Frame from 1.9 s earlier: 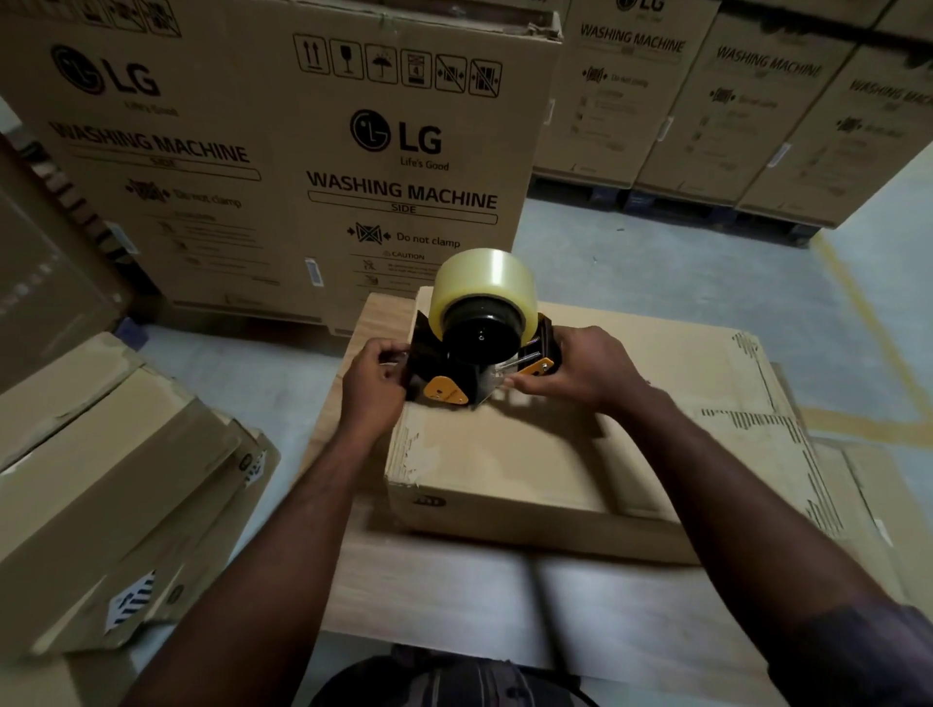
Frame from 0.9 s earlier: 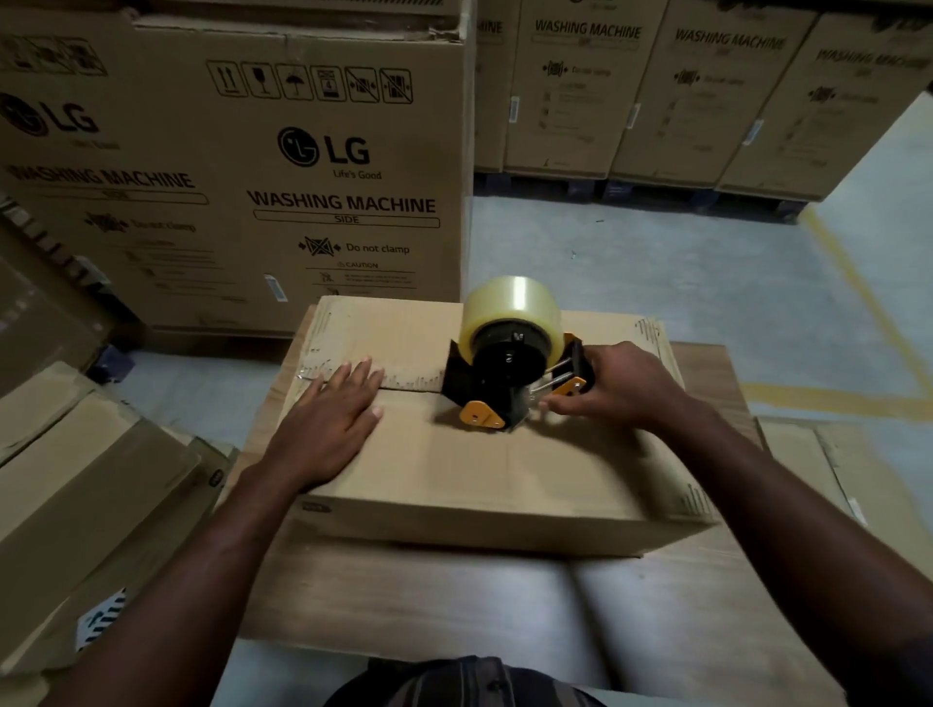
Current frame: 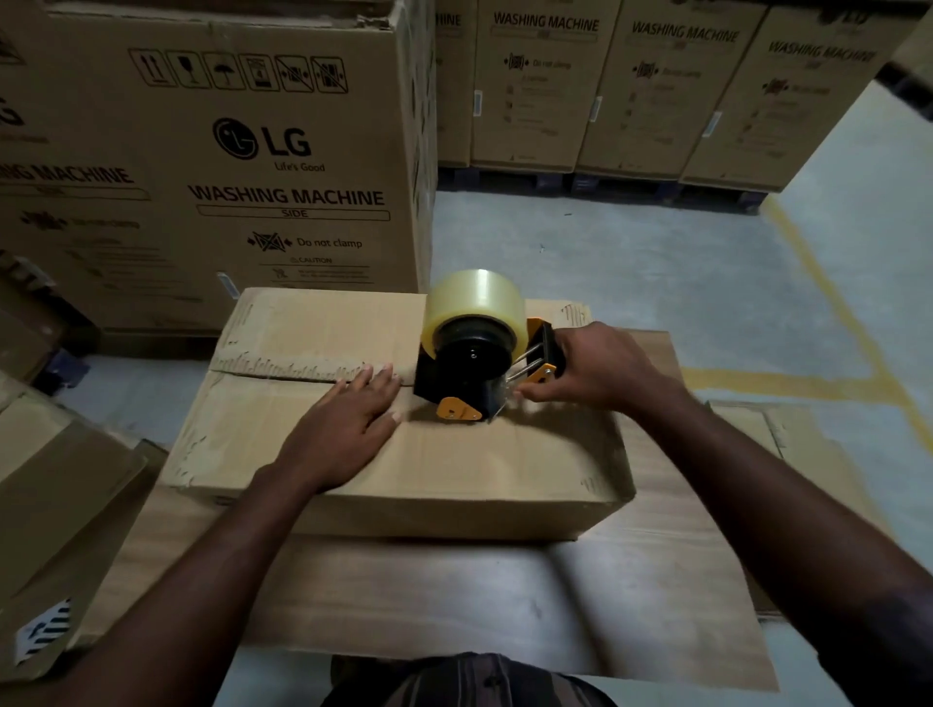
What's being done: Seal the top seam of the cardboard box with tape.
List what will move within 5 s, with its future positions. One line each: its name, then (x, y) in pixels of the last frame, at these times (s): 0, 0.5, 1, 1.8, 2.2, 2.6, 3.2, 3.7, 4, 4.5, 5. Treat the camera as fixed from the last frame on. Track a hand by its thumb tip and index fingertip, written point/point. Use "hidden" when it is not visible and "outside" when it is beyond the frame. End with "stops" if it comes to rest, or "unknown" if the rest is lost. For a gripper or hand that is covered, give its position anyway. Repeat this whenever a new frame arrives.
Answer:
black and orange tape dispenser: (474, 354) (564, 353) (628, 346) (651, 361) (676, 373) (682, 385) (643, 391) (680, 421) (672, 444) (680, 446) (672, 448)
plain brown cardboard box: (408, 415) (401, 404) (400, 403) (415, 402) stops
left hand: (393, 410)/(400, 368) (489, 417)/(489, 381) (503, 420)/(507, 381) (634, 458)/(609, 405) (637, 451)/(610, 373) (633, 447)/(611, 373) (634, 440)/(606, 371) (630, 441)/(605, 372) (629, 442)/(604, 372) (630, 440)/(606, 372) (601, 409)/(608, 373)
right hand: (512, 387)/(546, 361) (590, 400)/(606, 380) (649, 394)/(671, 378) (673, 407)/(706, 390) (692, 419)/(703, 400) (704, 432)/(725, 418) (674, 435)/(692, 426) (670, 441)/(673, 476) (658, 440)/(646, 472) (654, 431)/(660, 474) (601, 377)/(571, 395)

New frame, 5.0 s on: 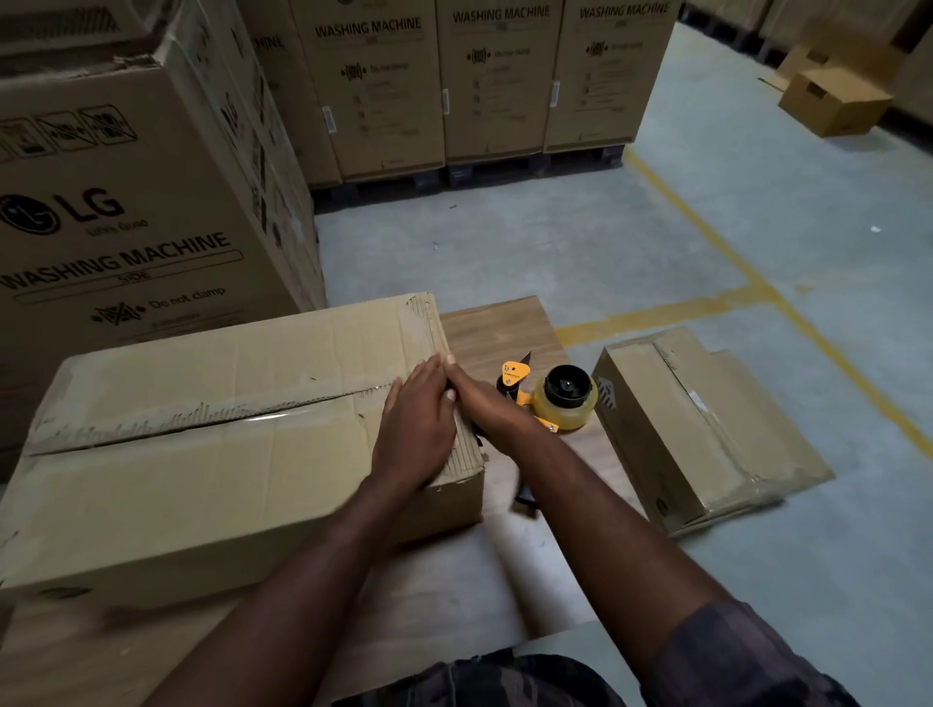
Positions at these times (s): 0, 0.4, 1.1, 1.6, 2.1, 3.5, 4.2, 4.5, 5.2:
plain brown cardboard box: (251, 434) (251, 434) (248, 429) (248, 439) (258, 441) (280, 434) (183, 428) (167, 440) (301, 450)
left hand: (446, 391)/(447, 354) (450, 402)/(448, 355) (275, 443)/(280, 404) (122, 473)/(159, 445) (54, 475)/(77, 458) (29, 425)/(27, 404) outside outside (240, 656)/(180, 619)
right hand: (438, 360)/(427, 385) (416, 362)/(439, 342) (290, 433)/(312, 389) (285, 429)/(318, 386) (133, 475)/(171, 414) outside/(26, 442) outside (31, 694)/outside (322, 621)/(322, 571)

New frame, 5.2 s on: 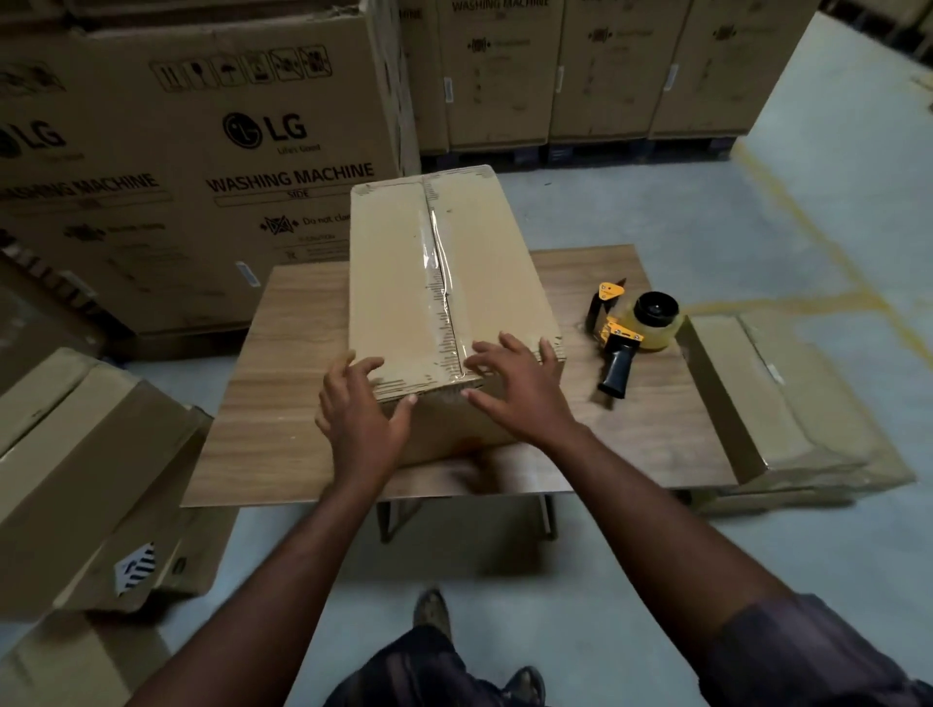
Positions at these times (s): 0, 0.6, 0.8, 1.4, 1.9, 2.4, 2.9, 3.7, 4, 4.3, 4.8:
black and orange tape dispenser: (633, 325) (633, 325) (633, 325) (633, 325) (640, 316) (628, 329) (638, 272) (483, 255) (420, 324) (410, 345) (429, 329)
left hand: (412, 399)/(381, 364) (446, 407)/(424, 363) (437, 417)/(427, 367) (462, 395)/(474, 350) (631, 347)/(627, 339) (627, 360)/(617, 359) (637, 328)/(649, 327) (368, 281)/(411, 286) (342, 361)/(360, 355) (342, 411)/(346, 413) (319, 389)/(331, 389)
right hand: (467, 391)/(467, 363) (464, 396)/(469, 363) (475, 405)/(467, 364) (517, 358)/(515, 350) (632, 353)/(634, 354) (617, 333)/(606, 347) (639, 281)/(631, 311) (477, 319)/(496, 284) (423, 374)/(451, 337) (422, 391)/(442, 361) (445, 374)/(466, 345)

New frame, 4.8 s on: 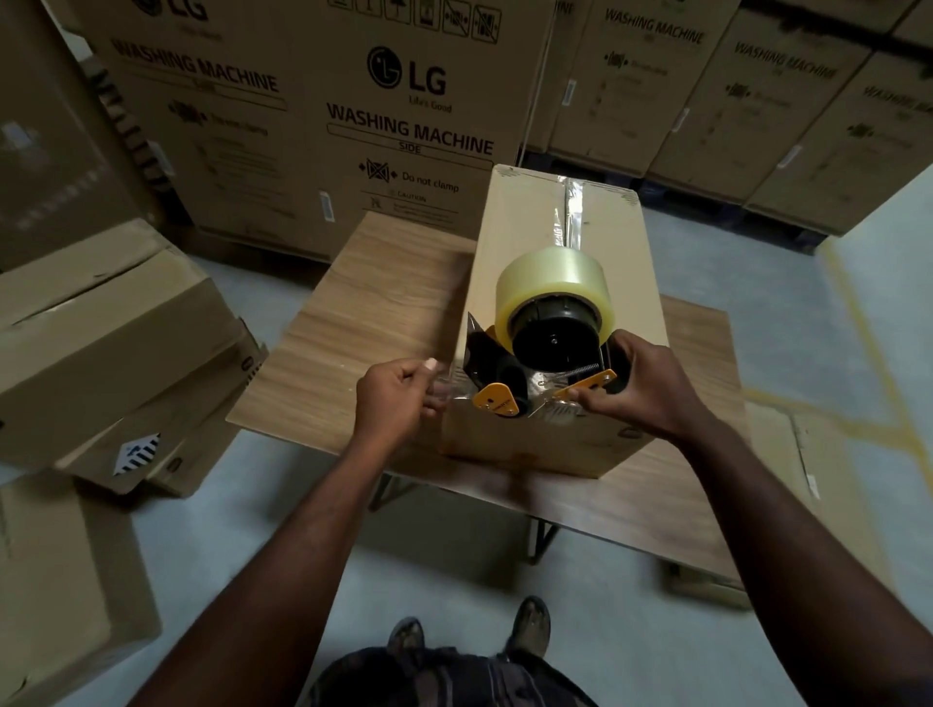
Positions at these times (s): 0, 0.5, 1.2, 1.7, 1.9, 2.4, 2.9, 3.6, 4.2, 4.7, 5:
black and orange tape dispenser: (548, 338) (538, 348) (535, 350) (549, 361) (619, 364) (612, 367) (700, 382) (755, 400) (765, 419) (672, 496) (719, 451)
plain brown cardboard box: (561, 299) (561, 299) (561, 299) (561, 299) (562, 306) (571, 308) (574, 313) (580, 315) (576, 316) stops
left hand: (428, 361)/(440, 366) (442, 389)/(451, 409) (449, 353)/(444, 354) (455, 361)/(455, 357) (460, 362)/(458, 356) (529, 438)/(532, 381) (561, 431)/(542, 371) (620, 438)/(609, 397) (650, 439)/(653, 403) (663, 439)/(650, 405) (682, 438)/(655, 412)
right hand: (568, 394)/(605, 374) (567, 397)/(602, 373) (557, 397)/(572, 378) (582, 408)/(601, 382) (640, 414)/(667, 401) (643, 418)/(654, 397) (703, 435)/(724, 419) (748, 456)/(764, 444) (762, 473)/(781, 459) (723, 527)/(737, 510) (720, 491)/(743, 519)

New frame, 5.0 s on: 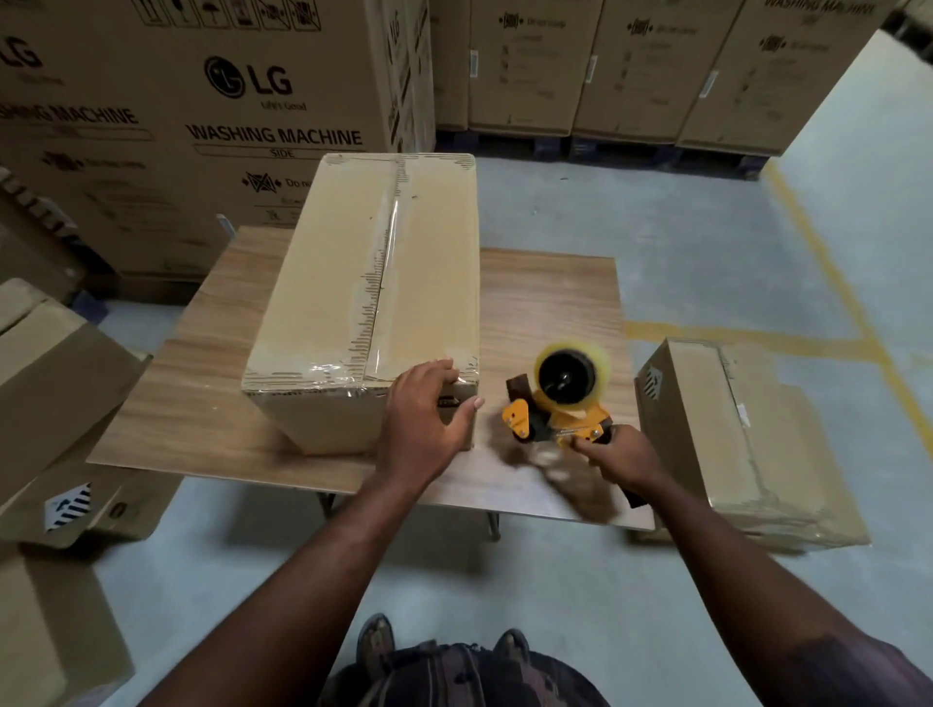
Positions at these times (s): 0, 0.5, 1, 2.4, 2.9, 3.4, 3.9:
black and orange tape dispenser: (563, 401) (580, 373) (573, 374) stops
left hand: (475, 397)/(456, 376) (489, 400)/(450, 375) (476, 395)/(449, 376) (422, 395)/(424, 376) (391, 387)/(391, 375) (355, 406)/(359, 372) (322, 407)/(320, 369)
right hand: (567, 441)/(595, 464) (557, 367)/(545, 387) (529, 377)/(524, 401) (451, 387)/(441, 361) (442, 395)/(433, 369) (420, 399)/(415, 378) (357, 393)/(378, 368)

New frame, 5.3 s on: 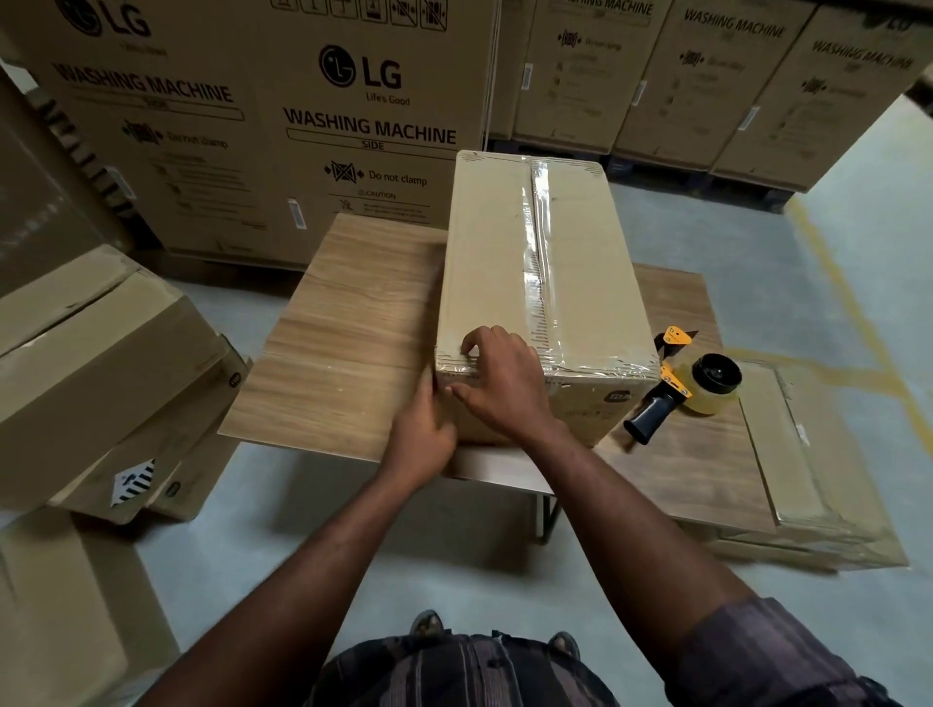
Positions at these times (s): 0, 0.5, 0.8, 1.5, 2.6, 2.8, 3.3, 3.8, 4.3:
plain brown cardboard box: (539, 289) (539, 289) (539, 289) (548, 293) (497, 285) (494, 299) (495, 289) (498, 291) (504, 278)
left hand: (446, 421)/(431, 366) (438, 411)/(431, 362) (463, 410)/(469, 345) (476, 392)/(459, 338) (498, 421)/(507, 365) (519, 399)/(517, 344) (513, 374)/(508, 328) (408, 352)/(381, 297) (424, 364)/(408, 319)
right hand: (448, 387)/(468, 355) (459, 381)/(472, 355) (471, 413)/(487, 358) (596, 368)/(654, 359) (526, 417)/(532, 375) (608, 404)/(593, 356) (592, 400)/(603, 345) (572, 389)/(625, 333) (563, 333)/(594, 289)

